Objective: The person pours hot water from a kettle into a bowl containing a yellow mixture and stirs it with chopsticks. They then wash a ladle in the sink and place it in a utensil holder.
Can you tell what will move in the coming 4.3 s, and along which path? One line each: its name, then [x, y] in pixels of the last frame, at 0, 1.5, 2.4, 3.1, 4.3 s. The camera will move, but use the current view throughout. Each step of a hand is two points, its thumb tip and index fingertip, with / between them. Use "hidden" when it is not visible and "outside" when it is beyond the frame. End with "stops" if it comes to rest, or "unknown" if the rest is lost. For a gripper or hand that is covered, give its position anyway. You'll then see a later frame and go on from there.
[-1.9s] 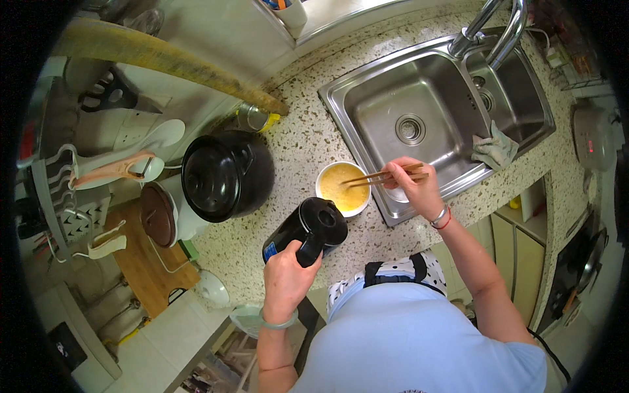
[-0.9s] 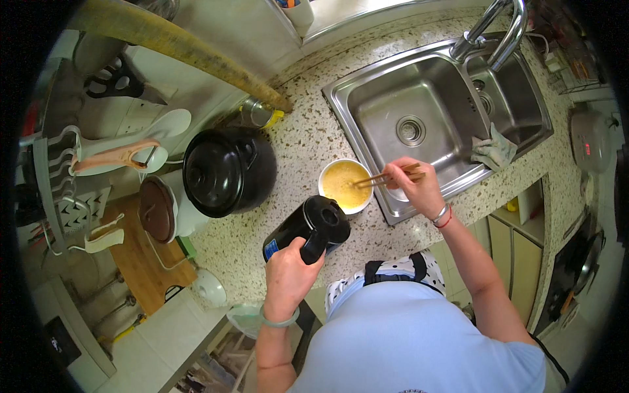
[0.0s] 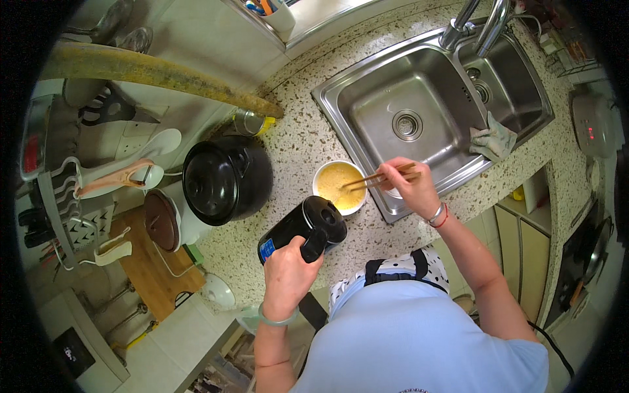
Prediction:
pair of wooden chopsticks: [380, 179] [405, 208] [382, 199] [397, 195] [396, 212]
left hand: [321, 249]/[305, 250] [308, 263]/[297, 265] [319, 246]/[305, 244] [307, 250]/[297, 249] [297, 262]/[289, 264]
right hand: [381, 172]/[378, 175] [419, 212]/[410, 210] [388, 189]/[382, 190] [418, 182]/[407, 184] [386, 230]/[385, 218]

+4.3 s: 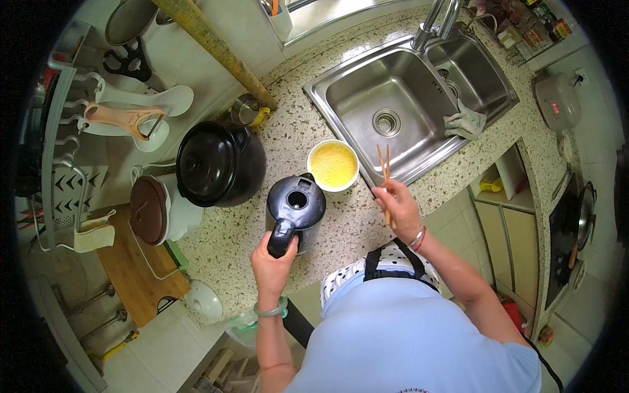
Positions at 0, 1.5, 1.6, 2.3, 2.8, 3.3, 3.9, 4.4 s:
black electric kettle: [295, 210] [304, 185] [304, 185] [301, 188] [300, 191] [302, 191] [300, 198] [296, 203]
pair of wooden chopsticks: [387, 185] [386, 144] [384, 151] [379, 144] [375, 149] [382, 146] [393, 163] [406, 168]
left hand: [296, 238]/[286, 242] [309, 204]/[292, 205] [307, 206]/[292, 204] [305, 210]/[292, 208] [305, 213]/[292, 210] [305, 212]/[291, 211] [301, 224]/[289, 226] [299, 231]/[290, 235]
right hand: [379, 205]/[377, 191] [375, 152]/[370, 155] [373, 155]/[368, 159] [370, 153]/[365, 159] [369, 150]/[366, 157] [380, 148]/[374, 152] [405, 153]/[395, 161] [412, 172]/[409, 171]

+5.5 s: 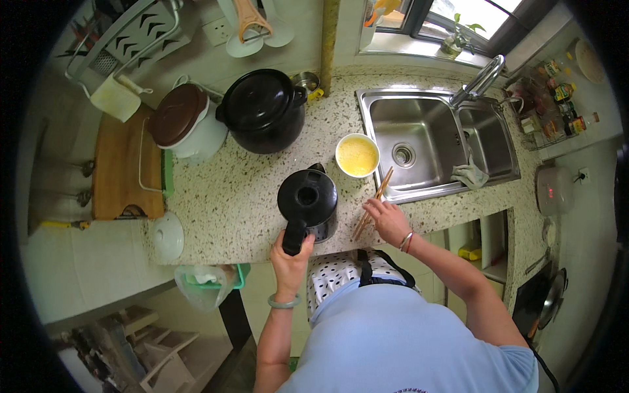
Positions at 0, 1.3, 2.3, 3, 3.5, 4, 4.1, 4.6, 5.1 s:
black electric kettle: [309, 204] [192, 346] [128, 361] [100, 344] [79, 330] [77, 328] [77, 326] [81, 325] [86, 328]
left hand: [311, 236]/[305, 238] [225, 357]/[223, 357] [140, 359]/[145, 362] [110, 335]/[104, 335] [85, 323]/[82, 324] [85, 335]/[88, 335] [85, 333]/[88, 333] [86, 329]/[90, 327] [88, 332]/[92, 329]
right hand: [377, 221]/[365, 205] [206, 330]/[195, 305] [129, 343]/[128, 339] [105, 342]/[107, 335] [83, 324]/[83, 320] [78, 318]/[79, 318] [78, 317]/[79, 316] [82, 319]/[83, 318] [86, 321]/[87, 320]

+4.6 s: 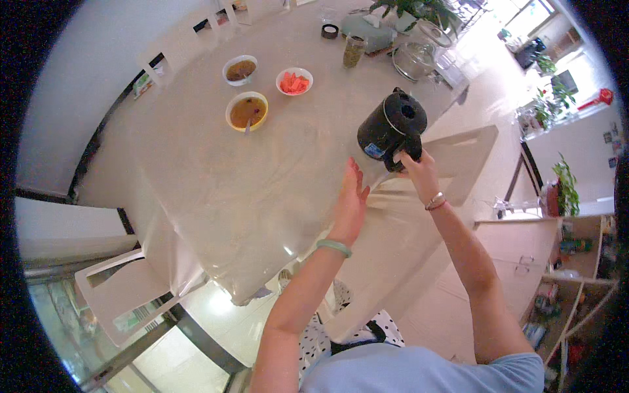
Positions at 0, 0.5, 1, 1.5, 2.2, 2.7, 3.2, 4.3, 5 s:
black electric kettle: [391, 128] [388, 90] [388, 95] [388, 95] hidden hidden hidden hidden hidden
left hand: [349, 168]/[351, 159] [352, 124]/[356, 125] [275, 235]/[295, 214] [184, 381]/[179, 362] outside outside outside outside outside
right hand: [400, 151]/[400, 152] [399, 107]/[399, 111] [385, 172]/[358, 175] [181, 331]/[184, 338] [138, 390]/outside outside outside outside outside

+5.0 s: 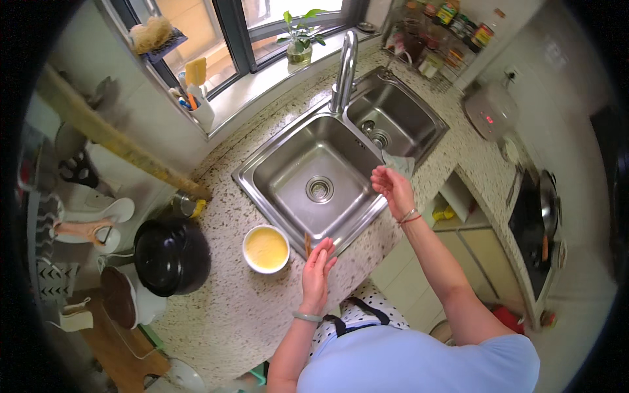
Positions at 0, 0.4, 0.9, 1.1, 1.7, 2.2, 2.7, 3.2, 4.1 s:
steel ladle: hidden [375, 148] [373, 149] [380, 136] [347, 199] [310, 247] [298, 243] [264, 233] [255, 229]
left hand: [323, 251]/[326, 240] [360, 187]/[361, 183] [363, 182]/[366, 181] [364, 181]/[368, 179] [355, 206]/[362, 206] [307, 245]/[320, 245] [284, 268]/[289, 260] [265, 264]/[250, 255] [267, 263]/[253, 251]
right hand: [389, 169]/[378, 170] [377, 148]/[379, 151] [379, 157]/[382, 157] [387, 141]/[390, 144] [362, 213]/[363, 218] [335, 270]/[318, 255] [300, 245]/[301, 239] [257, 229]/[266, 223] [244, 221]/[252, 218]

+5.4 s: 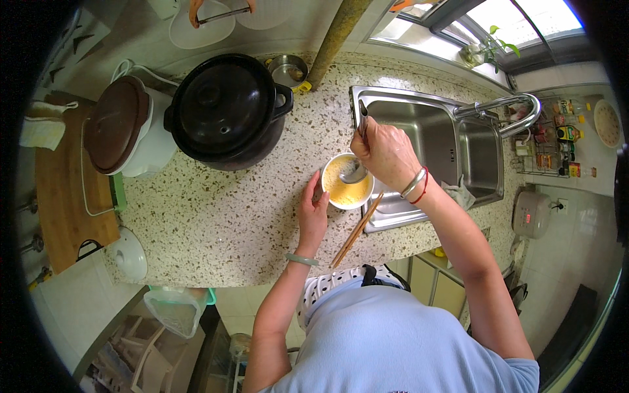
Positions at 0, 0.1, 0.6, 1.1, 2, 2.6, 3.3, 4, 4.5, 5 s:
steel ladle: [360, 145] [360, 145] [353, 150] [366, 168] [431, 165] [406, 168] [434, 162] [392, 198] [380, 190] [377, 185]
right hand: [358, 136]/[366, 136] [358, 136]/[365, 137] [354, 143]/[361, 143] [365, 165]/[373, 165] [428, 166]/[432, 165] [402, 173]/[403, 172] [440, 160]/[437, 161] [393, 200]/[393, 194] [382, 196]/[383, 188] [377, 192]/[379, 185]

